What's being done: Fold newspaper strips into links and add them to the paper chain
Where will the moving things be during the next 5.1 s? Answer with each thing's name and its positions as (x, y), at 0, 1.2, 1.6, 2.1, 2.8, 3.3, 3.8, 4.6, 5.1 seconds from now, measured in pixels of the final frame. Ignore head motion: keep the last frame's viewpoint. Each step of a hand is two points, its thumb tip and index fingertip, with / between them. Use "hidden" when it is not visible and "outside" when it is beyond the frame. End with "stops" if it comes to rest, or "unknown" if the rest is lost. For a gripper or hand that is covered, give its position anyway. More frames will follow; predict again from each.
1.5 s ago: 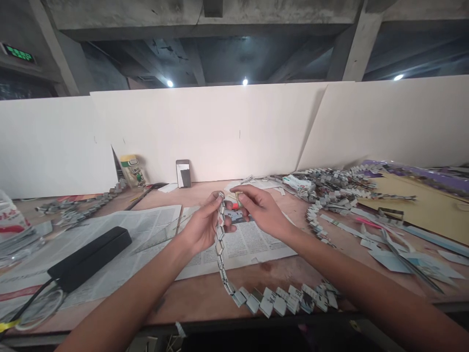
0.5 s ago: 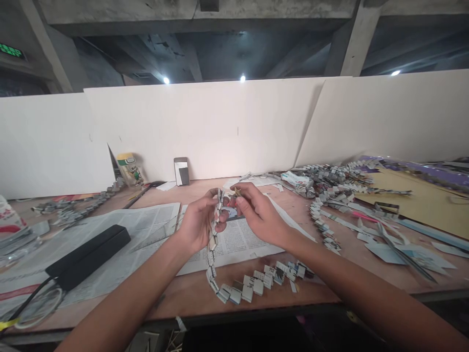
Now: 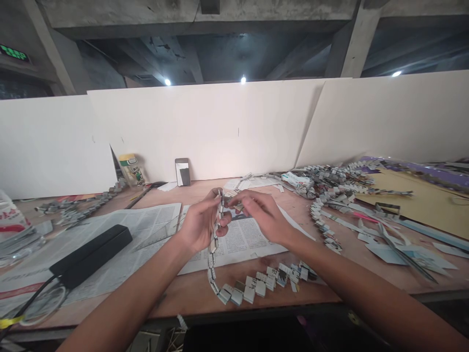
small folded paper link: (228, 201) (227, 205) (228, 205) (227, 209) (230, 205) (233, 199) (233, 202) (236, 207) (234, 202)
left hand: (224, 199)/(223, 198) (228, 198)/(224, 209) (230, 204)/(228, 215) (227, 203)/(223, 213) (229, 198)/(229, 210) (235, 205)/(234, 200) (235, 206)/(235, 201) (232, 204)/(232, 193) (231, 203)/(230, 199)
right hand: (241, 199)/(230, 207) (231, 215)/(234, 219) (230, 217)/(235, 221) (231, 216)/(245, 230) (235, 211)/(252, 219) (238, 204)/(247, 215) (236, 204)/(247, 214) (244, 203)/(233, 198) (242, 207)/(237, 212)

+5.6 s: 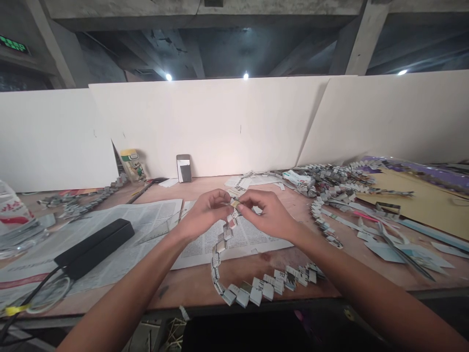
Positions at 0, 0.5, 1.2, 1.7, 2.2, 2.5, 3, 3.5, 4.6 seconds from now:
small folded paper link: (234, 202) (234, 203) (232, 202) (233, 203) (233, 204) (232, 203) (231, 196) stops
left hand: (237, 209)/(232, 204) (234, 207)/(233, 205) (233, 211)/(235, 208) (232, 198)/(236, 204) (236, 200)/(237, 205) (235, 197)/(234, 205) (234, 200)/(235, 204) (235, 200)/(236, 202) (234, 201)/(231, 186)
right hand: (241, 206)/(239, 211) (239, 211)/(235, 212) (238, 210)/(235, 211) (240, 204)/(236, 208) (240, 204)/(239, 212) (240, 204)/(240, 212) (241, 203)/(244, 210) (241, 203)/(241, 210) (238, 197)/(238, 195)

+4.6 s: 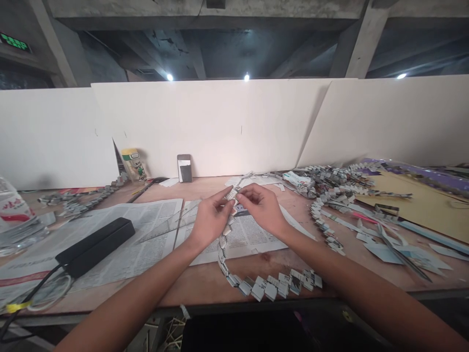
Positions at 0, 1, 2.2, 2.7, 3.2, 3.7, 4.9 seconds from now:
zigzag newspaper chain: (245, 287) (244, 285) (245, 290) (246, 302) (252, 305) (249, 310) (251, 291)
small folded paper link: (233, 194) (238, 193) (236, 195) (234, 197) (234, 203) (235, 206) hidden
left hand: (236, 201)/(232, 186) (234, 196)/(237, 198) (239, 203)/(238, 205) (235, 195)/(234, 204) (234, 198)/(234, 208) (236, 201)/(238, 209) (235, 202)/(234, 212)
right hand: (239, 197)/(239, 196) (243, 200)/(244, 203) (240, 201)/(238, 204) (233, 208)/(235, 218) (233, 212)/(231, 224) (234, 201)/(231, 214) (237, 203)/(233, 218)

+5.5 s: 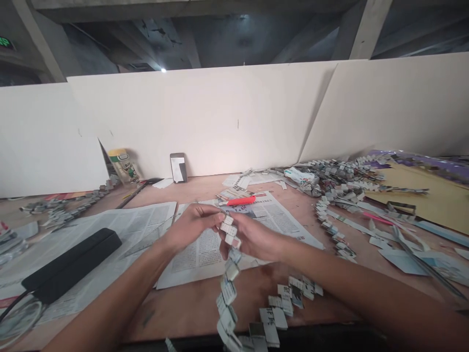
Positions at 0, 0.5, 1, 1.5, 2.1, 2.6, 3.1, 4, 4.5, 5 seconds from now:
zigzag newspaper chain: (233, 337) (226, 310) (225, 311) (224, 311) (231, 311) stops
newspaper piece with colour print: (233, 182) (233, 182) (228, 184) (231, 175) (235, 195) (224, 222) (236, 187) (230, 228) (236, 238) (243, 242)
left hand: (223, 215)/(225, 225) (212, 222)/(211, 226) (208, 222)/(209, 223) (208, 216)/(208, 215) (222, 191)/(226, 176) (218, 195)/(216, 180) (221, 189)/(224, 185) (235, 202)/(239, 195) (240, 208)/(234, 215) (239, 202)/(236, 213)
right hand: (228, 211)/(223, 233) (218, 198)/(225, 198) (219, 200)/(221, 197) (233, 167)/(229, 171) (250, 177)/(238, 180) (259, 182)/(251, 179) (247, 195)/(242, 194) (231, 226)/(244, 215) (246, 204)/(248, 205) (247, 203)/(260, 215)

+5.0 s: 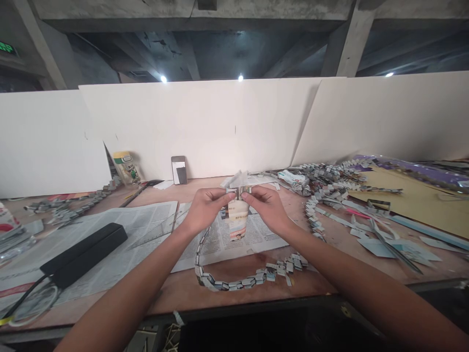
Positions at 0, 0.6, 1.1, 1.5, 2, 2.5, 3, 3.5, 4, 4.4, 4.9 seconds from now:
newspaper piece with colour print: (238, 212) (238, 212) (238, 213) (238, 214) (235, 210) (236, 210) (235, 212) (235, 209) (237, 206) (239, 204) (239, 202)
left hand: (235, 194)/(233, 204) (235, 194)/(235, 204) (235, 194)/(235, 204) (236, 193)/(237, 200) (232, 191)/(231, 201) (232, 191)/(232, 200) (232, 191)/(232, 201) (231, 189)/(236, 193) (235, 193)/(236, 196) (240, 203)/(234, 213) (239, 201)/(241, 205)
right hand: (242, 194)/(253, 206) (242, 196)/(247, 203) (245, 193)/(246, 199) (249, 189)/(246, 198) (245, 194)/(245, 197) (246, 193)/(245, 200) (246, 193)/(245, 200) (244, 196)/(241, 203) (243, 196)/(242, 203) (245, 192)/(246, 200) (248, 189)/(248, 201)

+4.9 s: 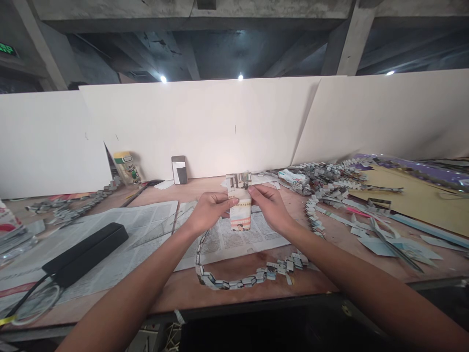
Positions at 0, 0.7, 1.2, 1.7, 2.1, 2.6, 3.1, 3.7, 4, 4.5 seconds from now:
newspaper piece with colour print: (240, 201) (238, 197) (234, 193) (234, 188) (233, 186) (230, 181) (229, 179) (236, 176) (236, 197) (239, 196)
left hand: (239, 200)/(241, 204) (238, 197)/(240, 202) (234, 193)/(235, 198) (236, 196)/(238, 200) (235, 195)/(234, 201) (234, 192)/(232, 199) (234, 192)/(228, 202) (239, 203)/(240, 202) (237, 225)/(239, 223) (238, 220)/(242, 218)
right hand: (249, 188)/(248, 200) (248, 190)/(246, 199) (243, 195)/(242, 204) (244, 193)/(246, 206) (242, 196)/(244, 206) (240, 198)/(242, 209) (239, 200)/(243, 212) (240, 199)/(241, 206) (247, 192)/(249, 197) (257, 182)/(258, 185)

